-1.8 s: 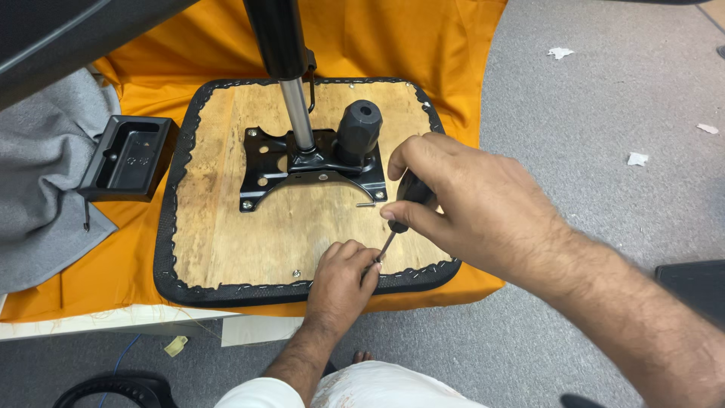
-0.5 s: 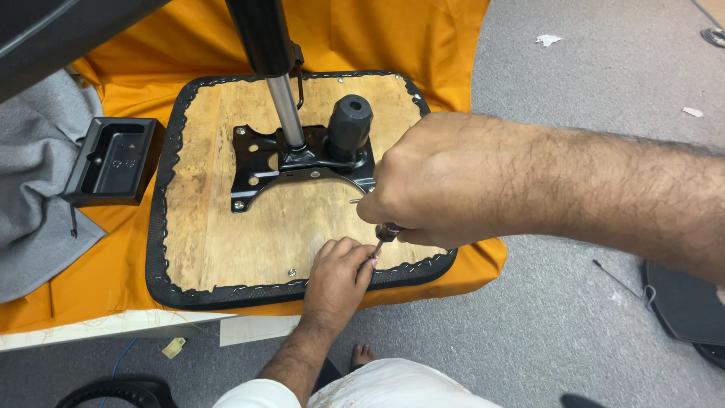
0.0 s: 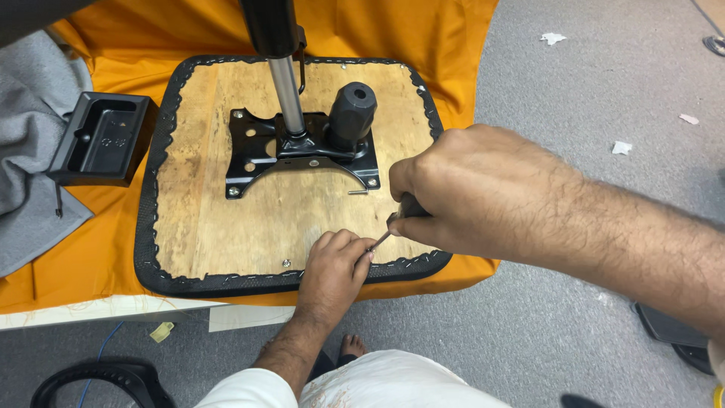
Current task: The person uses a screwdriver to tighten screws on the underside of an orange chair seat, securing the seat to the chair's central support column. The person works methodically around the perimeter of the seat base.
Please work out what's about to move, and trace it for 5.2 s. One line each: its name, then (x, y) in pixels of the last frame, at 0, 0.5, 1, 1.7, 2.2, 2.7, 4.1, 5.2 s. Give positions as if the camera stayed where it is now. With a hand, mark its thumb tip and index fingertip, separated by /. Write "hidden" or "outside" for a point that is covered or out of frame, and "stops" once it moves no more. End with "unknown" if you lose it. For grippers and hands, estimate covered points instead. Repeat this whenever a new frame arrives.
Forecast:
black-handled screwdriver: (398, 221) (507, 192) (547, 210) (542, 240) (569, 234) (577, 238) (512, 205) (510, 205)
silver screw: (358, 193) (358, 193) (378, 202) (456, 227) (463, 234) (459, 237) stops
left hand: (371, 256)/(372, 246) (353, 222)/(358, 200) (365, 204)/(368, 179) (443, 239)/(445, 227) (450, 246)/(452, 233) (447, 248)/(450, 237) (448, 249)/(446, 238) (443, 250)/(440, 237)
right hand: (403, 225)/(425, 204) (533, 197)/(554, 171) (611, 223)/(597, 247) (596, 256)/(585, 275) (628, 261)/(653, 257) (631, 238)/(681, 210) (524, 189)/(542, 147) (523, 193)/(544, 90)

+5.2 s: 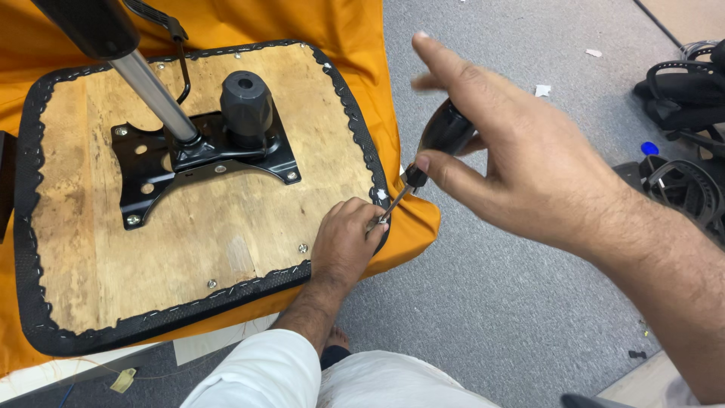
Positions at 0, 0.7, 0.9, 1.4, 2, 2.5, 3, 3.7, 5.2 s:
black-handled screwdriver: (417, 175) (413, 171) (412, 163) (411, 166) (415, 168) (413, 166) (408, 164) (416, 160) (416, 166)
right hand: (429, 158)/(422, 43) (417, 150)/(405, 84) (425, 142)/(406, 64) (425, 136)/(414, 72) (424, 148)/(422, 84) (423, 146)/(405, 73) (440, 133)/(407, 55) (434, 135)/(410, 50) (433, 151)/(422, 81)

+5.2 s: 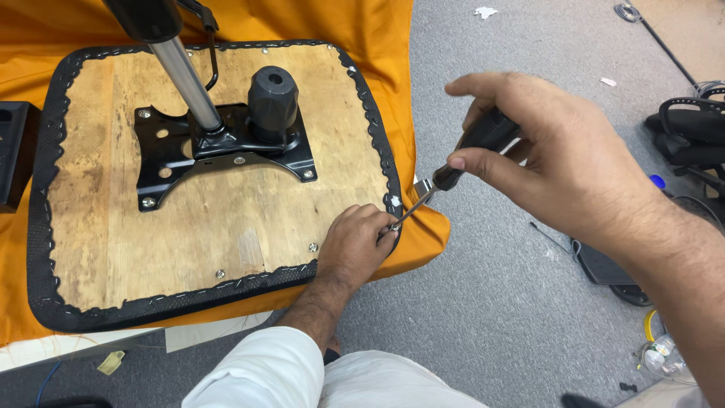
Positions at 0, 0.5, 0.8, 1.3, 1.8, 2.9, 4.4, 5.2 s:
right hand: (465, 165)/(462, 94) (465, 154)/(461, 90) (460, 160)/(461, 89) (461, 158)/(466, 87) (477, 155)/(473, 93) (463, 149)/(467, 95) (467, 160)/(469, 72) (467, 158)/(458, 70)

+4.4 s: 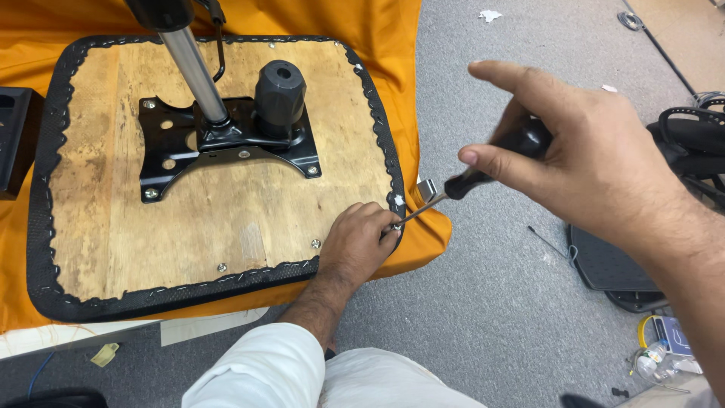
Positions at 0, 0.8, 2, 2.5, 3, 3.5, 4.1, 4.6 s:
black-handled screwdriver: (459, 186) (458, 178) (454, 176) (453, 175) (454, 177) (450, 175) (447, 176) (457, 170)
left hand: (396, 234)/(394, 226) (396, 231)/(393, 224) (395, 232)/(391, 225) (394, 236)/(392, 227) (394, 235)/(391, 228) (391, 240)/(392, 224) (388, 243)/(395, 226) (391, 260)/(393, 254)
right hand: (475, 161)/(480, 73) (476, 159)/(470, 71) (473, 162)/(459, 90) (468, 154)/(457, 95) (480, 147)/(468, 72) (472, 151)/(460, 81) (468, 147)/(467, 97) (476, 115)/(464, 74)

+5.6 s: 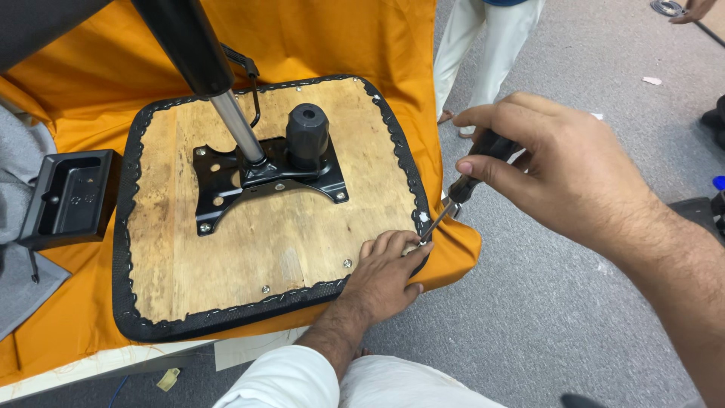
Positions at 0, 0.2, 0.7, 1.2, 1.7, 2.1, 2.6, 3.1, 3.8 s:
right hand: (468, 173)/(470, 130) (475, 167)/(470, 118) (475, 173)/(466, 99) (474, 172)/(459, 109) (461, 163)/(462, 100) (464, 174)/(467, 96) (472, 167)/(460, 111) (473, 158)/(440, 101) (472, 176)/(478, 121)

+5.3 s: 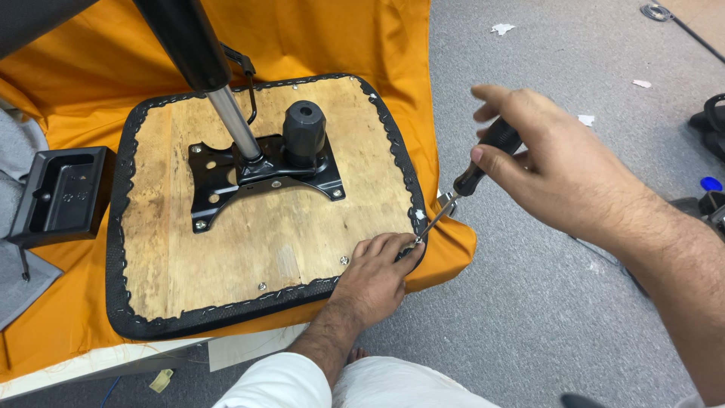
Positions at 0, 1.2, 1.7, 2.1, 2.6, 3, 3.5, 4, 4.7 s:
right hand: (481, 148)/(480, 92) (470, 148)/(453, 97) (476, 157)/(472, 116) (470, 155)/(467, 109) (468, 160)/(469, 104) (482, 154)/(461, 84) (468, 164)/(476, 111) (477, 153)/(457, 102) (470, 159)/(475, 105)

